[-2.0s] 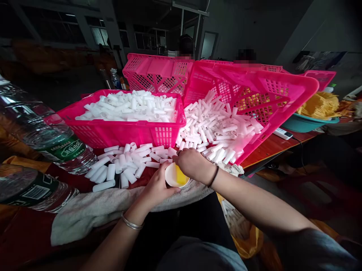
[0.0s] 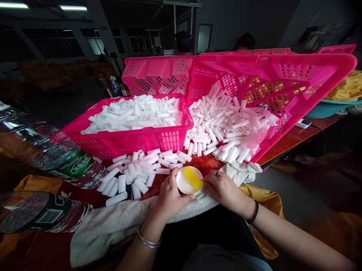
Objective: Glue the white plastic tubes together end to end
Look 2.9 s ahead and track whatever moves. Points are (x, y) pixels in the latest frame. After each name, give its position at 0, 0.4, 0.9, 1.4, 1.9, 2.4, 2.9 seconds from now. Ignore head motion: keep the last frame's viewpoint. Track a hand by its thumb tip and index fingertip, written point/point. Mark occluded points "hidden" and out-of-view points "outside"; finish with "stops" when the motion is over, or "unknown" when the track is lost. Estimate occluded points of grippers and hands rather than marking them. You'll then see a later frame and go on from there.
white plastic tube: hidden hidden hidden hidden hidden (154, 198) (170, 200)
white plastic tube: hidden hidden hidden hidden hidden (206, 142) (212, 166)
left hand: (191, 197)/(180, 169) (191, 196)/(179, 169) (192, 197)/(179, 169) (168, 181)/(161, 161) (146, 166)/(152, 159) (161, 197)/(161, 190) (174, 201)/(173, 194)
right hand: (205, 181)/(202, 185) (207, 177)/(203, 179) (195, 163)/(196, 167) (192, 156)/(194, 159) (190, 150)/(187, 151) (204, 145)/(202, 143) (210, 168)/(208, 167)

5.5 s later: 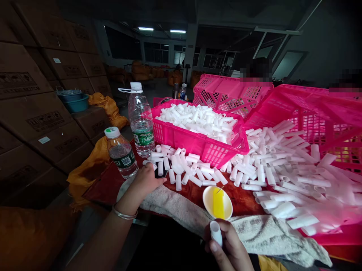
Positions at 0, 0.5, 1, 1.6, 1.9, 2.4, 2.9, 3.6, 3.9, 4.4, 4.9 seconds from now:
white plastic tube: hidden hidden hidden (143, 198) (140, 200) (140, 192) (138, 195) (160, 167) (159, 166) (139, 178) (134, 181)
white plastic tube: (216, 233) (243, 227) (210, 220) (168, 182) (159, 195) (150, 195) (167, 177) (167, 163) (169, 165) (165, 184) (164, 182)
left hand: (162, 178)/(154, 170) (154, 170)/(152, 165) (149, 182)/(146, 184) (142, 199)/(146, 195) (139, 204)/(145, 196) (147, 199)/(141, 191) (145, 196)/(140, 192) (154, 171)/(159, 168) (153, 172)/(160, 163) (141, 180)/(146, 176) (138, 183)/(140, 181)
right hand: (211, 242)/(206, 232) (239, 236)/(235, 221) (207, 226)/(202, 215) (164, 186)/(161, 181) (156, 202)/(154, 198) (149, 200)/(148, 192) (164, 181)/(163, 175) (164, 166)/(167, 167) (166, 168)/(167, 164) (162, 188)/(161, 183) (159, 186)/(159, 177)

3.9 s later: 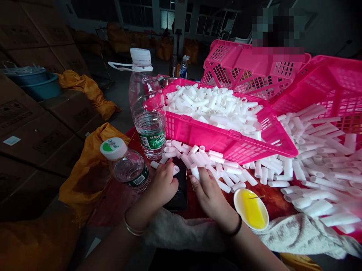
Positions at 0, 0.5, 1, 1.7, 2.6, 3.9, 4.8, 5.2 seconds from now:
white plastic tube: (175, 170) (158, 194) (154, 200) (149, 206) stops
white plastic tube: (195, 172) (194, 198) (192, 195) (178, 190) (186, 196) (194, 169) (191, 171) (187, 171)
left hand: (170, 178)/(176, 165) (163, 197)/(165, 188) (159, 203)/(162, 198) (156, 207)/(157, 200) (156, 209)/(156, 202) stops
right hand: (193, 178)/(190, 172) (191, 205)/(187, 196) (188, 202)/(184, 189) (176, 197)/(174, 193) (184, 202)/(181, 195) (191, 172)/(188, 172) (189, 177)/(186, 174) (186, 178)/(183, 173)

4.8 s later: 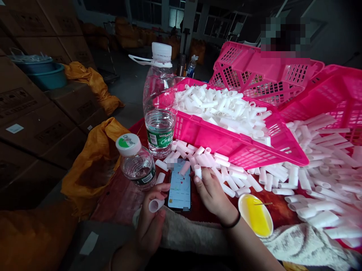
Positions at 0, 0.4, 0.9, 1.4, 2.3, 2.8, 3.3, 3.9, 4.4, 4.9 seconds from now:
white plastic tube: (156, 205) (156, 205) (156, 205) (156, 205) (156, 205) (158, 222) (220, 252) (250, 207) (245, 205) (244, 206)
white plastic tube: (198, 172) (194, 172) (193, 171) (200, 181) (199, 197) (253, 206) (341, 226) (272, 207) stops
left hand: (161, 208)/(162, 201) (163, 209)/(163, 201) (162, 209)/(163, 201) (161, 208)/(162, 201) (164, 207)/(164, 200) (167, 222)/(168, 210) (217, 240)/(224, 243) (261, 235)/(261, 206) (255, 230)/(254, 197) (255, 230)/(253, 198)
right hand: (196, 178)/(193, 175) (192, 178)/(189, 173) (191, 176)/(189, 171) (197, 188)/(193, 180) (197, 203)/(190, 195) (245, 215)/(246, 199) (347, 241)/(337, 218) (279, 215)/(274, 198) (282, 216)/(274, 203) (281, 217)/(275, 210)

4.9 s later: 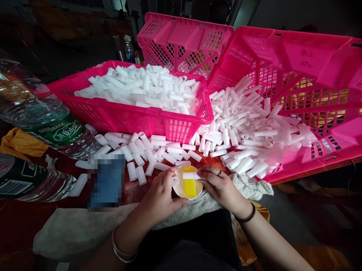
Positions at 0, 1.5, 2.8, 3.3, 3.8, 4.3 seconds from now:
white plastic tube: (175, 181) (175, 181) (283, 252) hidden hidden hidden
white plastic tube: (193, 176) (201, 178) (306, 258) hidden hidden hidden
white plastic tube: hidden hidden hidden (140, 168) (158, 192) (174, 179)
white plastic tube: hidden hidden hidden hidden (206, 173) (194, 180)
left hand: (186, 200)/(179, 172) (185, 201)/(179, 174) (147, 176)/(158, 166) (152, 164)/(152, 158) (147, 202)/(159, 188) (185, 199)/(179, 173)
right hand: (202, 180)/(195, 176) (209, 183)/(204, 177) (294, 233)/(291, 226) (209, 148)/(205, 148) (216, 176)/(205, 166) (201, 183)/(195, 177)

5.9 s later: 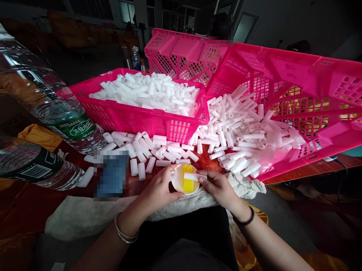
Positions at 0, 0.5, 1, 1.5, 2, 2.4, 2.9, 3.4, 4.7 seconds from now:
white plastic tube: (173, 175) (181, 179) (188, 197) (216, 232) hidden hidden hidden hidden hidden
white plastic tube: (194, 177) (203, 182) (210, 198) (225, 227) hidden hidden hidden hidden hidden
white plastic tube: hidden hidden hidden hidden (163, 161) (160, 175) (165, 180) (175, 175) (175, 175)
left hand: (183, 195)/(178, 168) (179, 184)/(183, 177) (187, 203)/(188, 191) (219, 243)/(218, 235) (160, 165)/(159, 159) (160, 178)/(163, 169) (174, 193)/(168, 176) (184, 196)/(179, 169) (185, 199)/(180, 170)
right hand: (200, 179)/(195, 173) (209, 188)/(206, 179) (211, 203)/(204, 193) (231, 216)/(234, 238) (246, 155)/(237, 151) (237, 149)/(231, 147) (206, 178)/(197, 165) (200, 180)/(195, 171) (200, 185)/(196, 181)

